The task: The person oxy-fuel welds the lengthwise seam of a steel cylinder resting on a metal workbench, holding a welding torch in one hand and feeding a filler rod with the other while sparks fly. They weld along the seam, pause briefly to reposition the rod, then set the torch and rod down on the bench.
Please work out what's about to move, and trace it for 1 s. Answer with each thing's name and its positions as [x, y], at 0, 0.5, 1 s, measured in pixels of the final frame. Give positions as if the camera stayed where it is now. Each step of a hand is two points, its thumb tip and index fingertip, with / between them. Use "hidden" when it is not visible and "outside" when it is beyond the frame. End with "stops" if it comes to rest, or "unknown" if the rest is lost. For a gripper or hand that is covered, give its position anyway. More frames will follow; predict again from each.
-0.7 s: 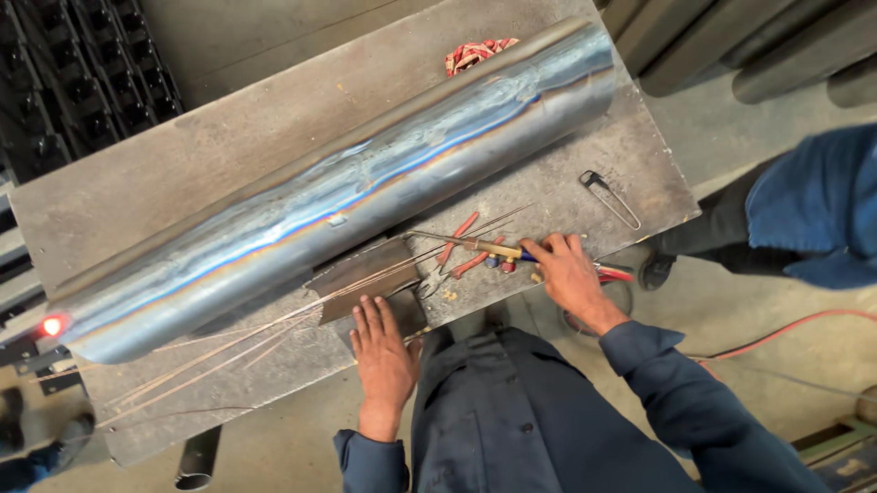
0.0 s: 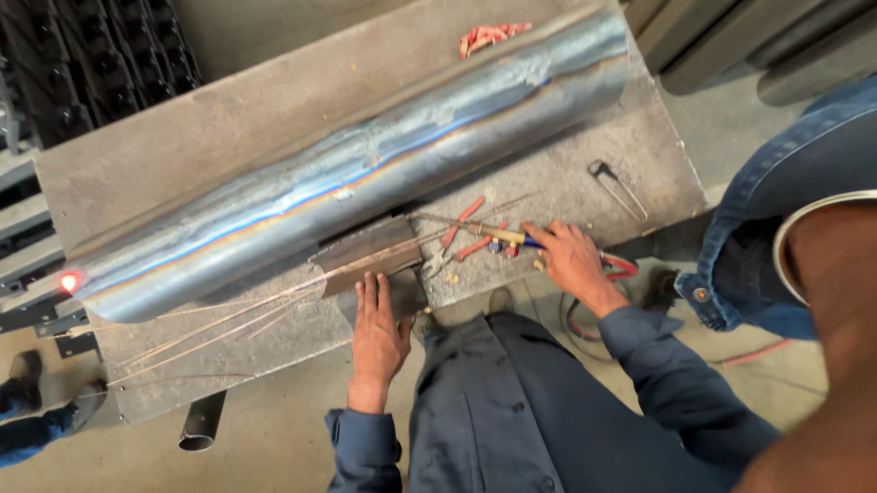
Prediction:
left hand: [409, 320]/[378, 277] [410, 325]/[379, 279] [345, 325]/[317, 286]

